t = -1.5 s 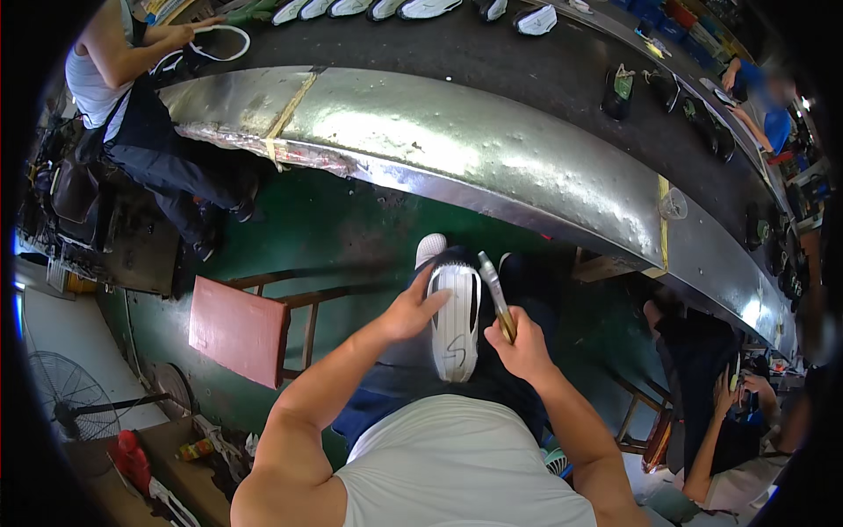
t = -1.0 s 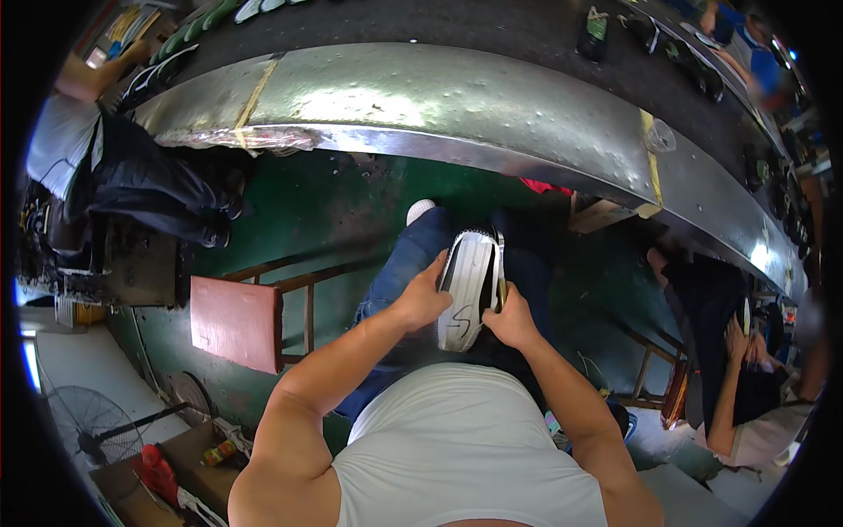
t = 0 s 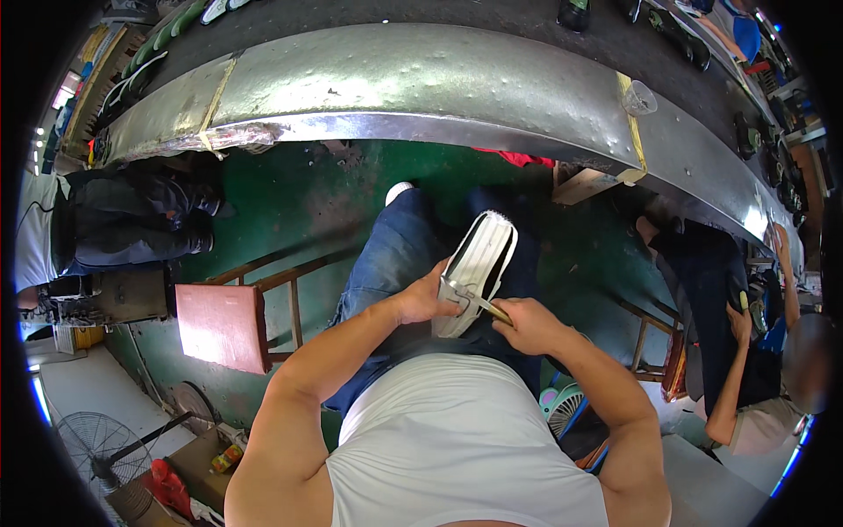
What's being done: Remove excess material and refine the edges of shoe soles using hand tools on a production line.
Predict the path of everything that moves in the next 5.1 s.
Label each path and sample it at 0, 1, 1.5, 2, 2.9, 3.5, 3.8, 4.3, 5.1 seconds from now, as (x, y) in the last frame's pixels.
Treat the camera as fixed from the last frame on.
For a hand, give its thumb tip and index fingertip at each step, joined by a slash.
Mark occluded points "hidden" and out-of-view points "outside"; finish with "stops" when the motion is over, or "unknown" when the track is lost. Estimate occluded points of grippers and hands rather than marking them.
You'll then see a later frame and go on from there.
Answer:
metal lasting pliers: (476, 300) (488, 296) (501, 258) (496, 246) (535, 288) (530, 286) (500, 278) (499, 270) (491, 273)
black shoe with white sole: (474, 273) (483, 273) (477, 268) (476, 268) (485, 260) (466, 276) stops
left hand: (461, 310)/(457, 255) (460, 292)/(460, 259) (455, 261)/(457, 240) (469, 278)/(478, 243) (444, 311)/(450, 250) (471, 220)/(477, 237) (455, 242)/(471, 241) (452, 244)/(466, 244) (467, 238)/(457, 235)
right hand: (498, 326)/(492, 310) (514, 327)/(516, 308) (516, 292)/(518, 265) (506, 269)/(515, 262) (523, 319)/(520, 310) (534, 316)/(534, 306) (519, 308)/(519, 279) (515, 302)/(519, 294) (491, 296)/(486, 304)

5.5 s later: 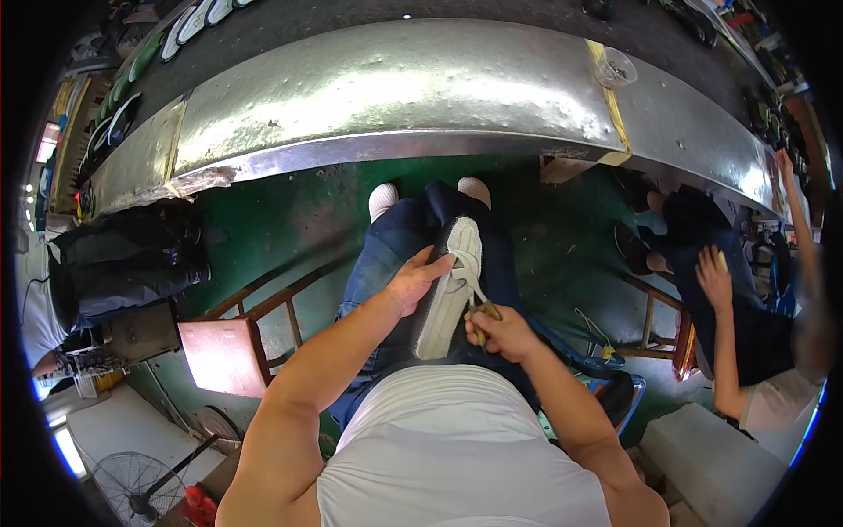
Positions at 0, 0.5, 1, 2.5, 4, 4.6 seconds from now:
metal lasting pliers: (476, 295) (487, 251) (478, 310) (486, 337) (504, 318) (493, 308)
black shoe with white sole: (445, 287) (458, 289) (456, 287) (469, 284) (437, 199) (409, 178)
left hand: (450, 258)/(446, 250) (477, 262)/(464, 251) (475, 266)/(454, 249) (460, 299)/(438, 252) (369, 207)/(439, 200) (368, 171)/(448, 172)
right hand: (476, 315)/(470, 320) (504, 269)/(507, 277) (500, 338)/(498, 309) (512, 362)/(512, 354) (503, 350)/(514, 334) (450, 277)/(442, 245)

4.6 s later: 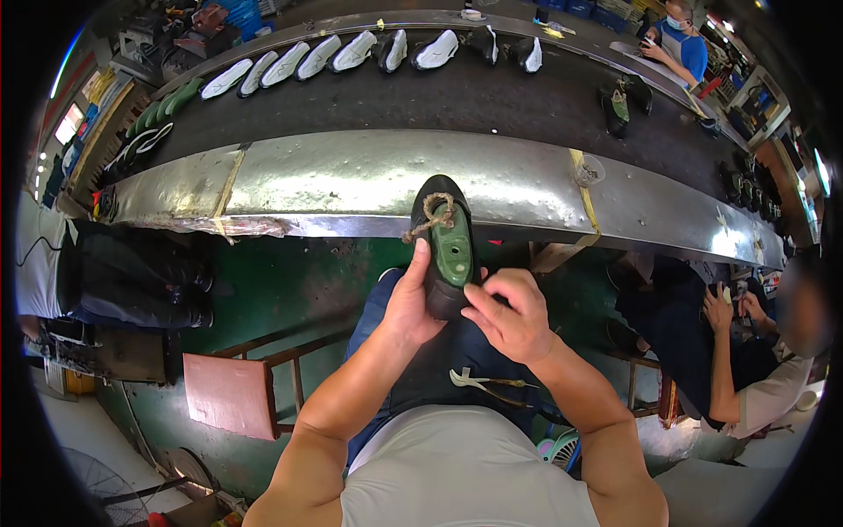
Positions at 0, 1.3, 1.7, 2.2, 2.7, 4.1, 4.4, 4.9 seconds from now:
metal lasting pliers: (490, 385) (490, 385) (490, 385) (490, 385) (490, 385) (488, 350) (474, 344) (465, 337)
black shoe with white sole: (444, 245) (472, 94) (494, 97) stops
black shoe with white sole: (317, 57) (317, 57) (317, 57) (349, 46) (322, 76) (440, 340) (441, 341) (429, 337)
black shoe with white sole: (353, 51) (353, 51) (353, 51) (353, 51) (354, 87) (280, 176) stops
left hand: (414, 239)/(465, 246) (458, 81)/(436, 96) (419, 70)/(412, 77) (351, 52)/(337, 68) (333, 94)/(310, 107) (433, 317)/(437, 284) (439, 317)/(438, 285) (421, 308)/(427, 280)
right hand: (468, 312)/(468, 283) (527, 217)/(539, 195) (531, 223)/(542, 201) (533, 236)/(546, 214) (519, 224)/(530, 202) (490, 375)/(485, 367) (477, 366)/(470, 362) (465, 348)/(469, 335)

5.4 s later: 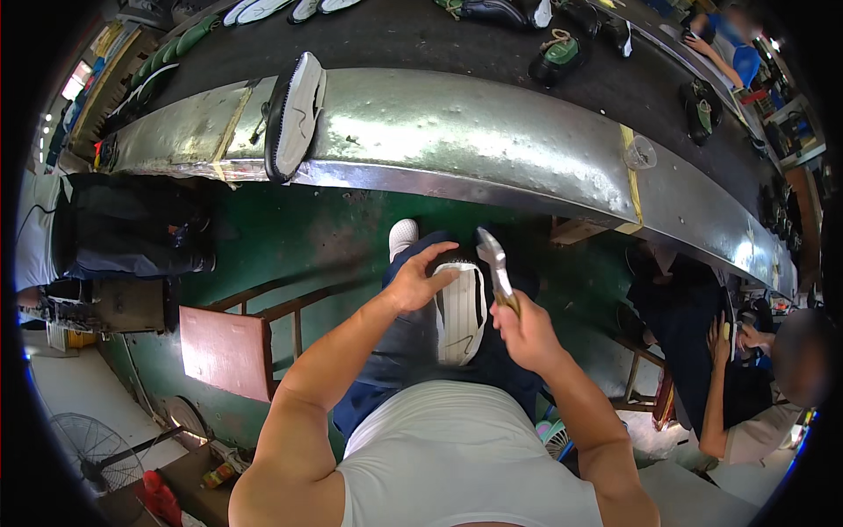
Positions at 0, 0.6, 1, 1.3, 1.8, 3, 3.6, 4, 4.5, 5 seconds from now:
metal lasting pliers: (499, 273) (499, 298) (530, 324) (499, 343) (498, 324) (534, 322) (545, 330) (525, 339) (492, 318) (488, 329)
black shoe with white sole: (457, 310) (466, 312) (483, 313) (491, 316) (478, 305) (493, 296) (490, 332) (475, 315) (472, 318) (469, 312)
left hand: (455, 275)/(456, 247) (444, 325)/(437, 288) (453, 345)/(449, 296) (461, 351)/(452, 300) (449, 303)/(448, 294) (456, 334)/(469, 277) (515, 322)/(552, 289) (463, 272)/(485, 289) (454, 283)/(472, 297) (465, 284)/(463, 282)
right hand: (498, 309)/(499, 305) (483, 326)/(491, 317) (526, 357)/(529, 345) (517, 361)/(517, 336) (515, 346)/(516, 319) (520, 352)/(518, 345) (533, 349)/(527, 346) (526, 366)/(525, 354) (507, 346)/(514, 337) (492, 343)/(482, 345)

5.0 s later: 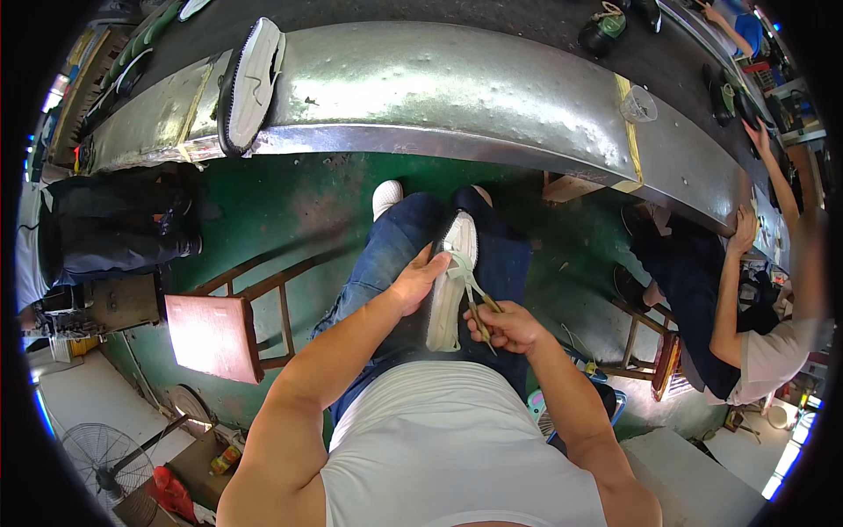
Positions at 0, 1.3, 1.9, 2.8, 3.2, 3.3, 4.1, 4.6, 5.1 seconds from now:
metal lasting pliers: (474, 298) (471, 315) (490, 342) (478, 272) (513, 307) (509, 306) (496, 339) stops
black shoe with white sole: (450, 281) (444, 282) (460, 284) (453, 279) (456, 275) (454, 241) (460, 160) (486, 163) (511, 129)
left hand: (447, 249)/(447, 246) (449, 263)/(437, 248) (459, 294)/(437, 254) (451, 314)/(423, 271) (420, 312)/(424, 263) (407, 282)/(440, 241) (408, 151)/(479, 158) (482, 175)/(496, 119) (462, 119)/(460, 77)
right hand: (478, 313)/(468, 314) (490, 330)/(491, 318) (506, 357)/(501, 357) (484, 291)/(491, 295) (517, 315)/(510, 326) (514, 326)/(513, 332) (472, 252)/(482, 228) (458, 253)/(523, 148) (522, 188)/(543, 130)

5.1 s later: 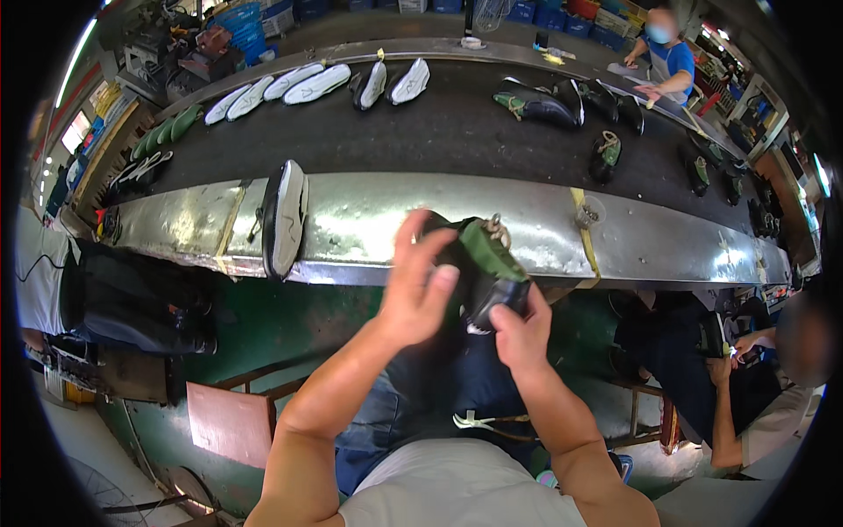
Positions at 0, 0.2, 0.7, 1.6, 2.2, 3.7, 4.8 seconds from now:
metal lasting pliers: (491, 424) (491, 424) (491, 424) (508, 401) (449, 346) (468, 369) (473, 351)
black shoe with white sole: (479, 267) (491, 193) (502, 149) stops
black shoe with white sole: (285, 217) (285, 217) (297, 236) (451, 374) (443, 385) stops
left hand: (444, 268)/(441, 237) (309, 237)/(271, 209) (298, 276)/(275, 254) (463, 340)/(452, 310) (443, 365)/(440, 329) (439, 343)/(437, 321) (426, 377)/(420, 346)
right hand: (491, 308)/(506, 261) (499, 218)/(516, 179) (489, 398)/(496, 383) (508, 429)/(505, 418) (465, 369)/(462, 338) (471, 390)/(468, 384) (458, 385)/(475, 372)

